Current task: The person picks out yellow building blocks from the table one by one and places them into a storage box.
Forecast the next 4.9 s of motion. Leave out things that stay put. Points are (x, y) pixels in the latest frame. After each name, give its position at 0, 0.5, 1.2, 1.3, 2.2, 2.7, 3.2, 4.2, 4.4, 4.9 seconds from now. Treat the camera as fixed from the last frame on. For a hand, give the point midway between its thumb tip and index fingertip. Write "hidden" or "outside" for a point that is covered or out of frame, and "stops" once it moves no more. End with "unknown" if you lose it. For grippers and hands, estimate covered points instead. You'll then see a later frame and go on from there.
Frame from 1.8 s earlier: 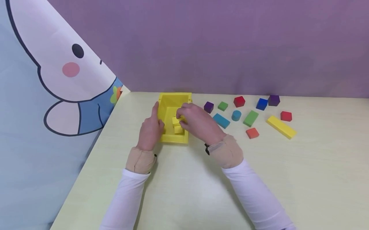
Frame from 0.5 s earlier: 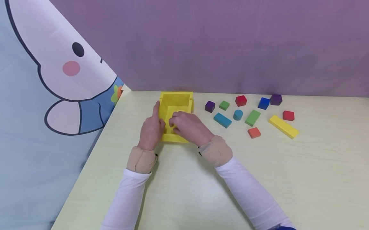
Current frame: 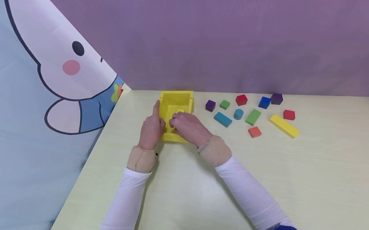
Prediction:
right hand: (172, 130) (174, 129) (176, 128) (176, 128) (173, 128) (180, 125) (196, 123) (214, 122) (216, 122) (224, 124)

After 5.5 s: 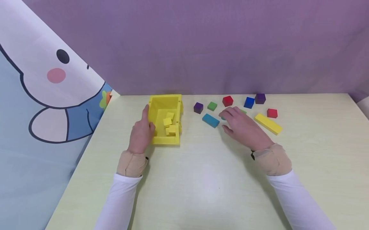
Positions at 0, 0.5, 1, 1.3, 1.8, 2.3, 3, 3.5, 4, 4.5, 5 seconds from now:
long yellow block: (269, 124) (269, 124) hidden hidden hidden hidden (260, 123) (260, 122) (259, 121) (256, 118) (246, 115)
right hand: (220, 122) (231, 122) (239, 121) (245, 120) (250, 121) (254, 120) (254, 121) (253, 119) (252, 116) (249, 113) (239, 110)

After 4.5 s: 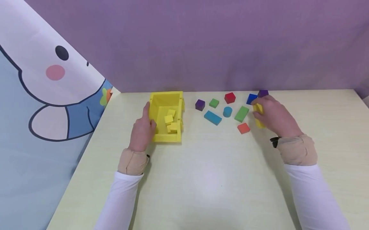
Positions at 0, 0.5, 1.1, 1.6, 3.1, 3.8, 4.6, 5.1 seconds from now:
long yellow block: (259, 116) (250, 112) (238, 110) (230, 110) (211, 110) (199, 110) (186, 112) (180, 113)
right hand: (252, 110) (242, 107) (230, 105) (223, 104) (202, 105) (190, 104) (177, 105) (172, 108)

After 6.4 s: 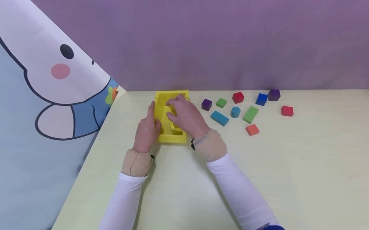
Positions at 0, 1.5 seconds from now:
right hand: (166, 110) (161, 120)

